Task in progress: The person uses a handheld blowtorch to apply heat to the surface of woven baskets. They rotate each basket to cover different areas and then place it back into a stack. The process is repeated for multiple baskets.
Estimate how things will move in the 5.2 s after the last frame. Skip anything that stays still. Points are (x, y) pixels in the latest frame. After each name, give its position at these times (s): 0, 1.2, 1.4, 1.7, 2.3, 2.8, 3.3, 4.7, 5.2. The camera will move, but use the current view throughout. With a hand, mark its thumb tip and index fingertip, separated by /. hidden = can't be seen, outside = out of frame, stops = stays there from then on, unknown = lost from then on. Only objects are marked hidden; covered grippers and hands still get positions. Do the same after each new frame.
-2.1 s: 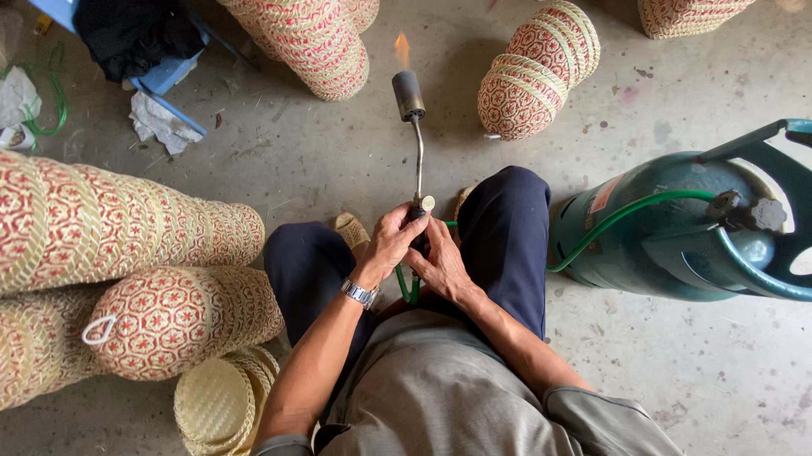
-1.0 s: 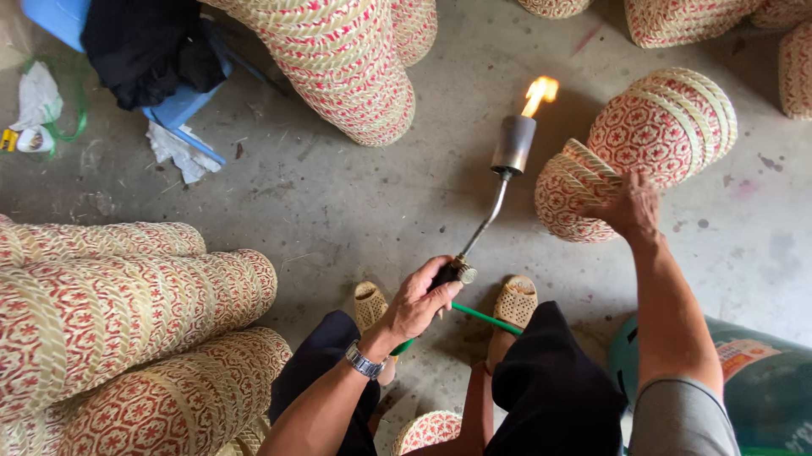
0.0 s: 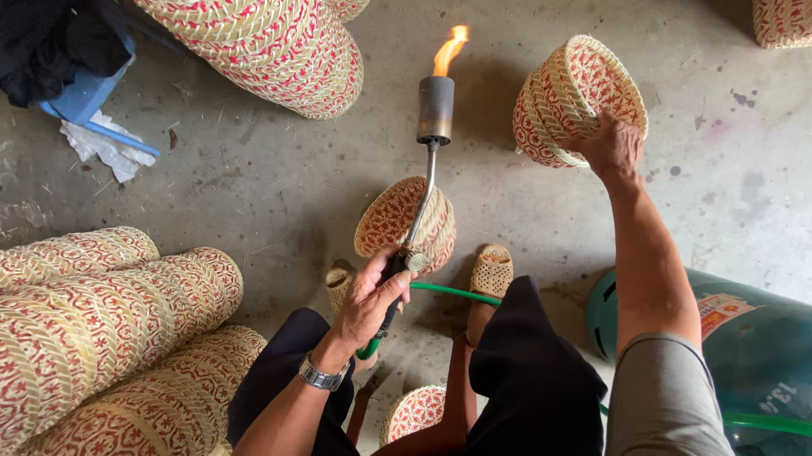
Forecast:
gas blowtorch with green hose: (421, 209) (538, 302) (566, 318) (560, 238) (531, 217) (521, 224) (539, 395) outside outside
red-patterned woven dome basket: hidden (356, 340) (356, 340) (389, 284) (407, 296) (393, 319) (314, 447) (124, 449) outside
red-patterned woven dome basket: (406, 225) (406, 225) (406, 225) (393, 256) (386, 267) (417, 273) (417, 273) hidden hidden
short stack of nested woven baskets: (579, 101) (467, 217) stops
left hand: (404, 277)/(409, 250) (508, 330)/(517, 291) (450, 282)/(437, 240) (410, 290)/(406, 271) (440, 301)/(419, 299) (398, 303)/(388, 304) (288, 452)/(288, 428) outside outside
right hand: (558, 147)/(592, 128) (519, 349)/(511, 335) (542, 352)/(543, 349) (530, 301)/(527, 304) (499, 292)/(503, 274) (489, 301)/(506, 279) (534, 439)/(534, 424) outside outside

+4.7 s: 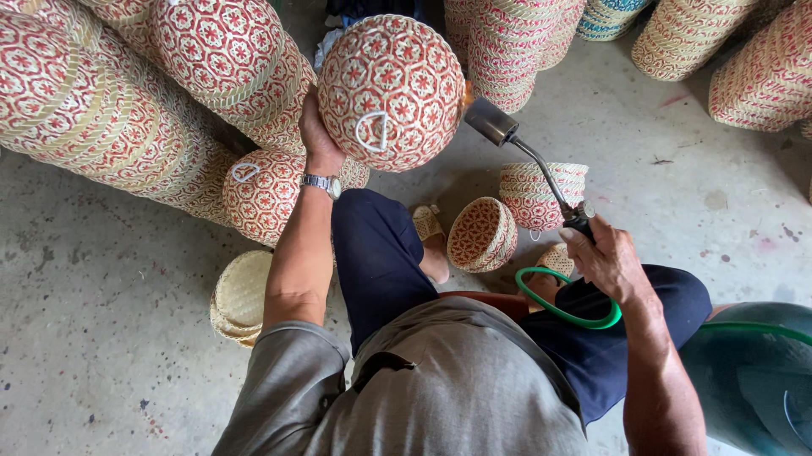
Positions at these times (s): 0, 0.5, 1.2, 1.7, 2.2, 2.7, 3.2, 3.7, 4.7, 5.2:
gas blowtorch with green hose: (556, 193) (566, 194) (564, 199) (550, 198) (571, 185) (563, 171) (559, 183) (541, 178) (531, 188) (585, 178)
red-patterned woven dome basket: (390, 92) (401, 108) (400, 104) (405, 86) (417, 99) (446, 130) (438, 119) (436, 121) (416, 114) (430, 106)
left hand: (307, 88)/(332, 74) (326, 71)/(336, 96) (322, 72)/(340, 87) (337, 112)/(359, 92) (348, 100)/(364, 104) (412, 135)/(420, 136) (400, 138)/(407, 129) (412, 141)/(419, 128) (370, 139)/(383, 129) (362, 117)/(373, 110)
right hand: (563, 231)/(576, 242) (572, 229)/(588, 248) (577, 232)/(592, 251) (560, 241)/(576, 256) (583, 227)/(593, 249) (573, 211)/(599, 219) (573, 227)/(600, 234) (553, 223)/(583, 229) (553, 232)/(570, 239) (601, 218)/(609, 242)

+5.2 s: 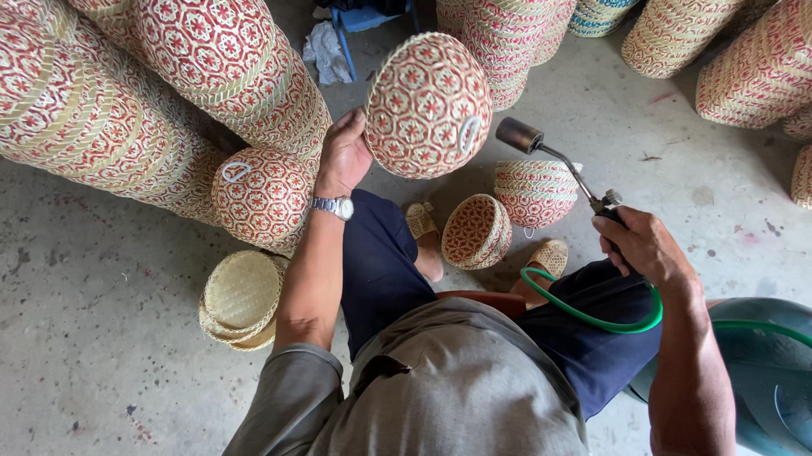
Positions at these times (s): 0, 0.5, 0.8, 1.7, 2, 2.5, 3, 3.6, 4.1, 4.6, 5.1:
gas blowtorch with green hose: (581, 181) (586, 159) (585, 159) (576, 134) (592, 137) (566, 147) (542, 170) (523, 176) (490, 190) (477, 191) (521, 204)
red-patterned woven dome basket: (428, 106) (407, 90) (421, 90) (473, 136) (492, 170) (496, 227) (479, 172) (466, 164) (457, 146) (452, 148) (405, 118)
left hand: (358, 117)/(369, 109) (417, 150)/(424, 140) (412, 170)/(421, 163) (477, 215)/(483, 204) (513, 239)/(508, 202) (475, 187)/(471, 151) (425, 178)/(427, 173) (422, 191)/(421, 180) (424, 187)/(412, 179) (417, 193)/(406, 173) (384, 174)/(371, 158)
right hand: (596, 221)/(605, 244) (596, 206)/(611, 226) (595, 203)/(612, 220) (533, 183)/(549, 188) (551, 187)/(565, 191) (553, 206)/(571, 197) (555, 223)/(562, 219) (527, 224)/(546, 228) (511, 233)/(527, 229) (494, 226)/(507, 224) (529, 251)/(548, 252)

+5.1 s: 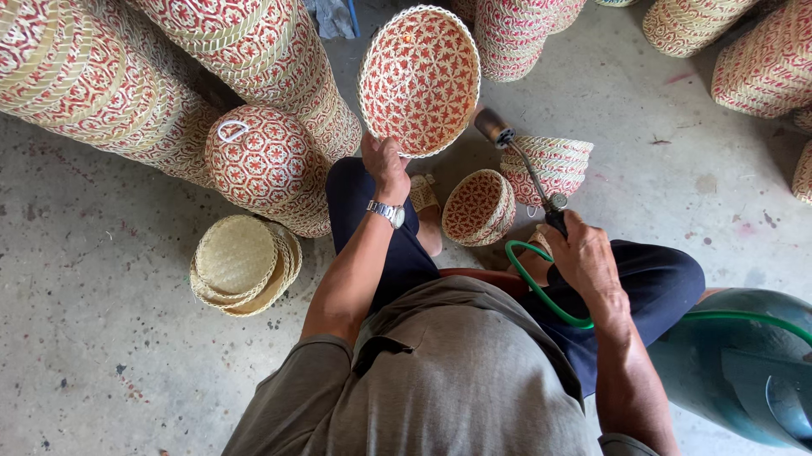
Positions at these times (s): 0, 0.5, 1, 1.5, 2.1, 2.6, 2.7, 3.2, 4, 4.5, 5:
gas blowtorch with green hose: (537, 181) (560, 159) (572, 153) (541, 155) (605, 172) (598, 175) (599, 166) (595, 184) (570, 133) (600, 150) (649, 177)
red-patterned woven dome basket: (420, 82) (438, 96) (454, 103) (470, 121) (448, 129) (429, 120) (430, 129) (426, 91) (467, 98) (446, 89) (209, 128)
left hand: (394, 142)/(381, 123) (396, 134)/(391, 118) (403, 132)/(402, 133) (416, 127)/(421, 119) (392, 119)/(396, 110) (385, 63)/(403, 44) (385, 67)/(403, 47) (392, 100)/(397, 96) (425, 140)/(421, 123) (415, 149)/(408, 138) (215, 176)/(144, 172)
right hand: (540, 230)/(559, 232) (565, 208)/(583, 214) (575, 202)/(593, 212) (546, 198)/(566, 200) (607, 220)/(614, 239) (619, 223)/(623, 242) (625, 221)/(629, 240) (620, 230)/(622, 248) (583, 190)/(583, 196) (599, 216)/(599, 230) (634, 215)/(631, 230)

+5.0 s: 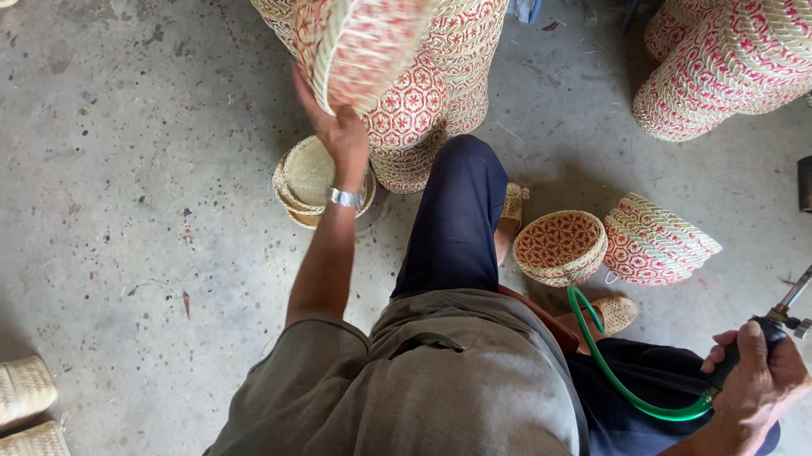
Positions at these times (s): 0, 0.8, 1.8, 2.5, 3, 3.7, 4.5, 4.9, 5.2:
gas blowtorch with green hose: (789, 298) (782, 299) (766, 264) (705, 216) (717, 252) (680, 275) (678, 266) (649, 267) (683, 268)
red-patterned woven dome basket: (362, 51) (394, 89) (388, 91) stops
red-patterned woven dome basket: (560, 244) (560, 244) (540, 246) (596, 193) (606, 238) (572, 111) (559, 86) (575, 69) (583, 72)
red-patterned woven dome basket: hidden hidden (558, 254) (634, 196) (644, 257) (666, 310) stops
left hand: (348, 98)/(294, 68) (391, 140)/(367, 97) (545, 269)/(538, 258) (604, 212)/(609, 210) (589, 235)/(591, 237) (529, 33)/(500, 67) (486, 38)/(509, 35) (492, 47)/(525, 40) (500, 28)/(527, 26)
right hand: (748, 327)/(733, 339) (740, 331)/(727, 336) (736, 307)/(730, 286) (630, 235)/(667, 253) (651, 260)/(668, 280) (678, 328)/(674, 353) (673, 317)/(668, 341) (650, 322)/(650, 343) (681, 323)/(671, 345)

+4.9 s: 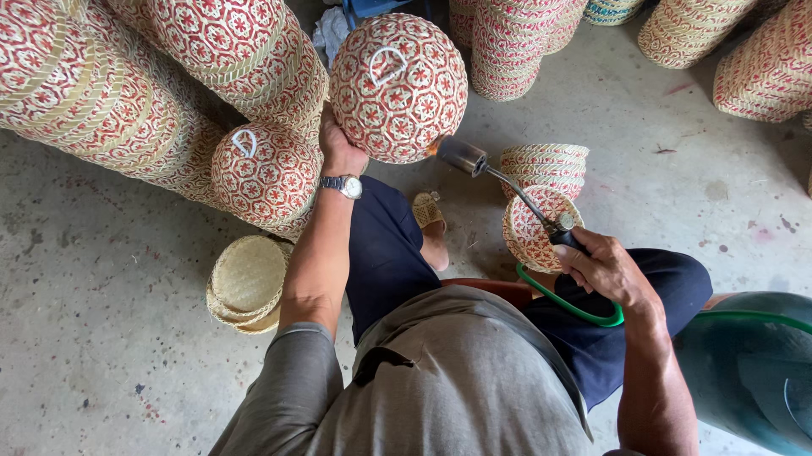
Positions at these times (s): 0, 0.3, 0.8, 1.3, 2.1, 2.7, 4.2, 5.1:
gas blowtorch with green hose: (533, 206) (554, 194) (555, 163) (557, 151) (544, 164) (551, 183) (598, 147) (565, 110)
red-patterned woven dome basket: (398, 87) (402, 87) (422, 117) (434, 119) (430, 113) (416, 104) (440, 103) (461, 107)
left hand: (328, 100)/(351, 84) (322, 85)/(344, 74) (382, 83)/(381, 113) (408, 120)/(412, 119) (395, 124)/(400, 115) (366, 120)/(378, 107) (405, 113)/(415, 109) (447, 179)/(456, 171)
right hand: (558, 249)/(570, 266) (577, 237)/(583, 259) (580, 208)/(592, 229) (575, 196)/(584, 210) (561, 214)/(571, 216) (573, 224)/(579, 237) (621, 195)/(628, 217) (584, 158)/(585, 157)

